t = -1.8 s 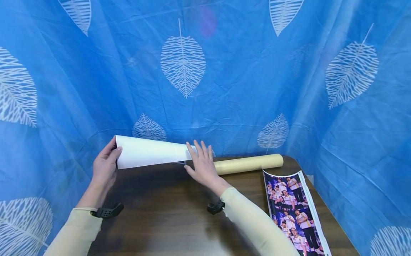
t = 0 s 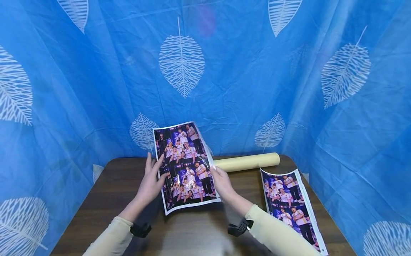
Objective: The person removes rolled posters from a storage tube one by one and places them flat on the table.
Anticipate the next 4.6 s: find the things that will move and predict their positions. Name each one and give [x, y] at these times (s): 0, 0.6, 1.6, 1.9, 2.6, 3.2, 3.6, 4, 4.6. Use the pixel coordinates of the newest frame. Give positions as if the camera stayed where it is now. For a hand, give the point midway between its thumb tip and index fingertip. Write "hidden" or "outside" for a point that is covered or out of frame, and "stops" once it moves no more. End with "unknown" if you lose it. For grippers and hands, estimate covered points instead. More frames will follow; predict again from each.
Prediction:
glossy group photo poster: [186, 167] [193, 177] [213, 217] [219, 221] [222, 218] stops
left hand: [166, 165] [170, 173] [192, 207] [197, 211] [200, 211] [201, 208] [201, 208] unknown
right hand: [209, 169] [221, 182] [234, 208] [234, 211] [245, 212] [242, 207] [242, 205] unknown

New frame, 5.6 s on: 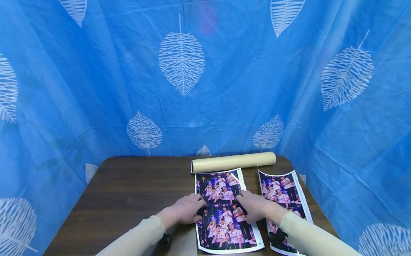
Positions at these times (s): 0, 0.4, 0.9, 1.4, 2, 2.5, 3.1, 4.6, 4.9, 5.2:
left hand: [205, 215] [206, 229] unknown
right hand: [243, 212] [246, 224] [246, 226] unknown

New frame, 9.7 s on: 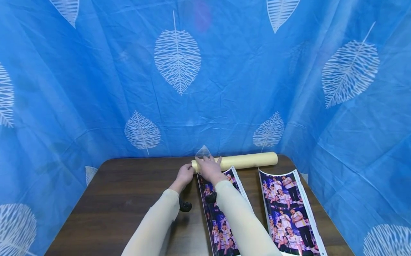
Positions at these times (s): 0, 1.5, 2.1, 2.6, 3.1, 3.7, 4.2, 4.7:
rolled white poster: hidden [192, 162] [188, 163] [186, 164] [185, 165] stops
left hand: [195, 167] [194, 165] [186, 165] [182, 166] [179, 166] [176, 165] [175, 165] [173, 165]

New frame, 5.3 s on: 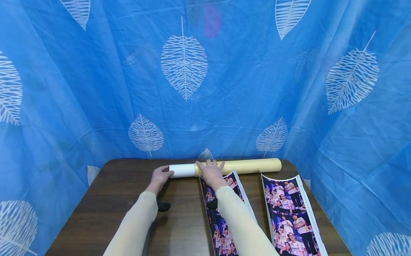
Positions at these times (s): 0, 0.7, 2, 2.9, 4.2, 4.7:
rolled white poster: [182, 171] [179, 171] [176, 173] [174, 173] [170, 173] [169, 173]
left hand: [171, 170] [164, 171] [157, 173] [153, 173] [146, 174] [143, 173]

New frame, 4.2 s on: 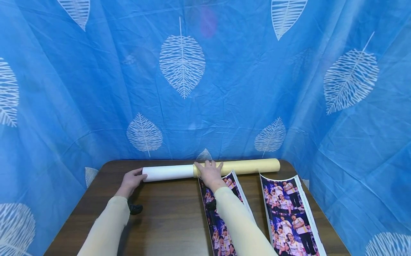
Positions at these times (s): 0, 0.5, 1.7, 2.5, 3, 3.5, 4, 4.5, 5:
rolled white poster: [168, 173] [167, 172] [163, 173] [160, 173] [159, 173] [156, 173] [154, 173] [153, 172] [152, 165]
left hand: [143, 173] [141, 172] [132, 173] unknown

